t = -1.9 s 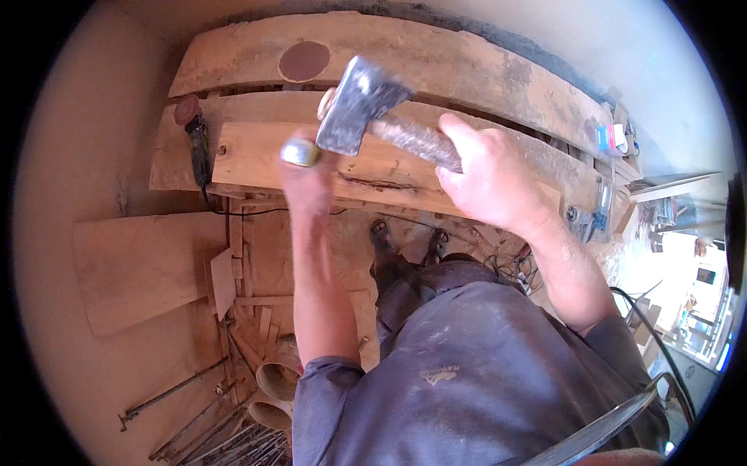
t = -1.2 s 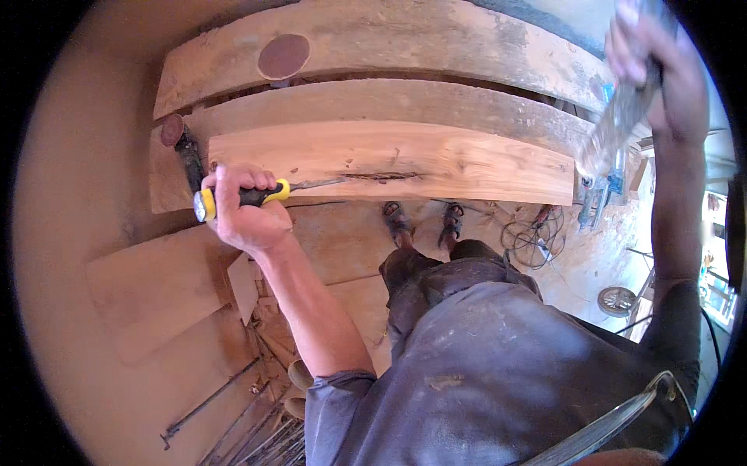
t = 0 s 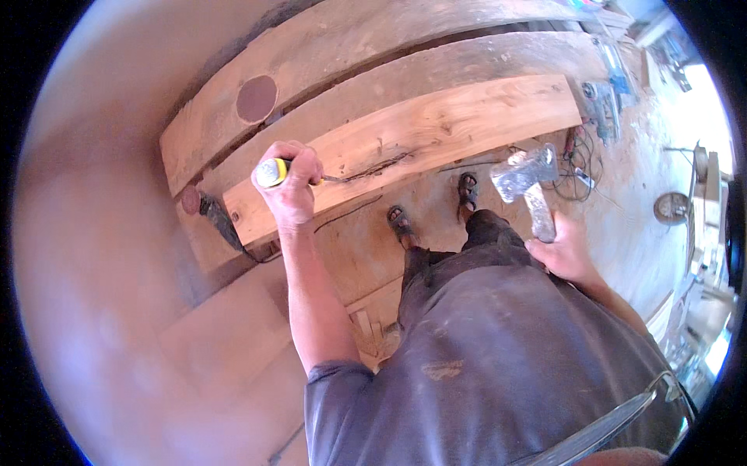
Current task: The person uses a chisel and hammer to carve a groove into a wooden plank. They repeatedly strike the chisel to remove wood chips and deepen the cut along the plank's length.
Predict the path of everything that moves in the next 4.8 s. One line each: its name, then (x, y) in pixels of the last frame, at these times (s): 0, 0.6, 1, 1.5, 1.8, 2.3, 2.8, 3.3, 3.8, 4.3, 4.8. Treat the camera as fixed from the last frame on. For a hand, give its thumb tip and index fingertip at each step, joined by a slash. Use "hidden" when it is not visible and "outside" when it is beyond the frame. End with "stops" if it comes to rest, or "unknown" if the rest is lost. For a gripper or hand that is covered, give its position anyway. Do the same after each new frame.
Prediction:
yellow and black chisel: (294, 174) (295, 166) (290, 164) (291, 167) (306, 163) (297, 163) (304, 162) (329, 163) (287, 167) (300, 160) (296, 173)
hatchet-style hammer with wooden handle: (531, 190) (366, 167) (461, 184) (464, 168) (456, 153) (367, 147) (464, 149) (474, 109) (419, 151) (448, 162) (447, 134)
left hand: (308, 155)/(303, 166) (298, 153)/(292, 149) (297, 141)/(287, 153) (297, 145)/(289, 156) (330, 144)/(323, 154) (317, 149)/(316, 151) (312, 140)/(301, 151) (357, 148)/(347, 160) (277, 144)/(277, 153) (307, 139)/(296, 150) (302, 152)/(298, 161)
right hand: (530, 240)/(532, 219) (436, 199)/(433, 184) (479, 236)/(487, 219) (481, 226)/(491, 209) (474, 214)/(485, 195) (444, 194)/(441, 170) (487, 214)/(494, 192) (486, 194)/(499, 161) (468, 207)/(472, 187) (474, 222)/(483, 201) (467, 204)/(477, 181)

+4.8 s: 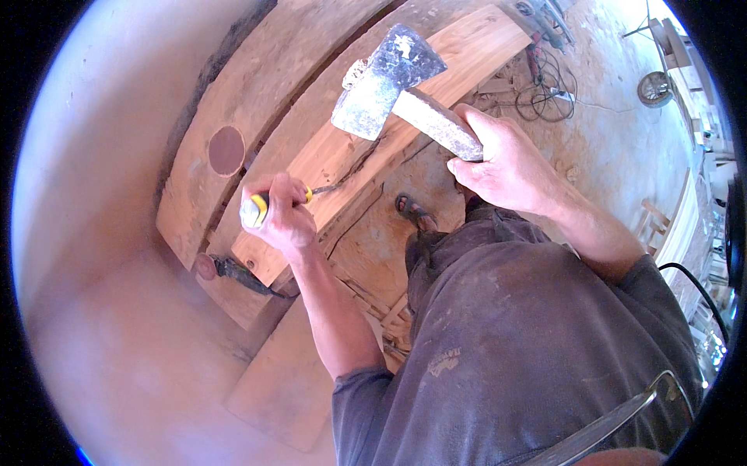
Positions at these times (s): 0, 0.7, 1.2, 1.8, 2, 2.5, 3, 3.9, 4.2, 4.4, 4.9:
yellow and black chisel: (284, 200) (293, 189) (289, 193) (289, 198) (307, 187) (277, 202) (290, 199) (275, 195) (291, 189) (292, 186) (311, 173)
hatchet-style hammer with wooden handle: (407, 103) (403, 109) (396, 109) (372, 102) (382, 19) (383, 152) (406, 134) (350, 162) (422, 133) (425, 136) (384, 52)
left hand: (280, 179)/(280, 189) (297, 163)/(294, 179) (298, 164)/(296, 180) (295, 173)/(298, 183) (332, 158)/(325, 171) (264, 183)/(259, 194) (296, 174)/(291, 190) (285, 169)/(288, 175) (284, 166)/(277, 179) (289, 162)/(282, 175) (330, 144)/(327, 159)
right hand: (457, 160)/(457, 134) (463, 164)/(460, 139) (452, 165)/(458, 141) (439, 166)/(440, 130) (412, 138)/(403, 77) (450, 183)/(441, 157) (462, 179)/(461, 151) (442, 163)/(432, 148) (476, 176)/(476, 149) (478, 180)/(478, 152) (455, 135)/(464, 111)

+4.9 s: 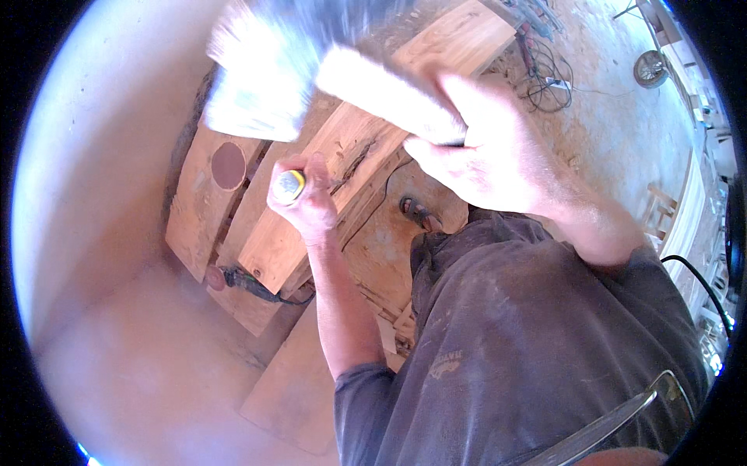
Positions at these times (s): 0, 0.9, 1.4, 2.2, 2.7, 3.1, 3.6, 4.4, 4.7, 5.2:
yellow and black chisel: (298, 185) (285, 185) (285, 186) (279, 192) (290, 182) (305, 163) (282, 195) (305, 156) (313, 156) (280, 158)
hatchet-style hammer with wooden handle: (335, 72) (419, 129) (408, 125) (372, 133) (399, 125) (331, 38) (395, 122) outside (312, 128) (426, 95)
left hand: (312, 156)/(311, 171) (281, 163)/(274, 176) (282, 167)/(277, 177) (269, 173)/(265, 183) (286, 161)/(282, 170) (323, 138)/(321, 149) (264, 180)/(261, 192) (328, 129)/(323, 139) (329, 134)/(324, 129) (268, 140)/(265, 155)
right hand: (411, 139)/(418, 116) (472, 168)/(464, 145) (460, 164)/(456, 142) (446, 158)/(436, 135) (456, 160)/(455, 136) (413, 110)/(417, 88) (458, 155)/(452, 135) (396, 89)/(396, 58) (414, 120)/(394, 100) (476, 131)/(469, 110)

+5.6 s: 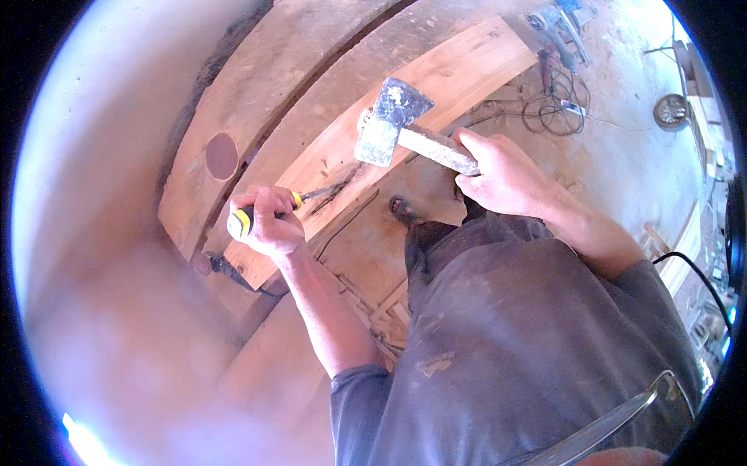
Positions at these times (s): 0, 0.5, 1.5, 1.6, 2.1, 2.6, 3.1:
yellow and black chisel: (275, 209) (290, 229) (274, 239) (276, 241) (290, 213) (278, 224) (283, 222)
hatchet-style hammer with wooden handle: (411, 135) (401, 134) (363, 143) (367, 146) (256, 112) (364, 151) (398, 137)
left hand: (268, 194)/(265, 205) (287, 215)/(286, 224) (263, 231)/(264, 241) (267, 233)/(268, 243) (313, 191)/(307, 199) (267, 211)/(264, 220) (274, 208)/(270, 218)
right hand: (468, 172)/(459, 151) (463, 172)/(453, 149) (431, 182)/(425, 153) (433, 183)/(426, 156) (332, 175)/(311, 134) (443, 164)/(427, 148) (468, 162)/(456, 140)

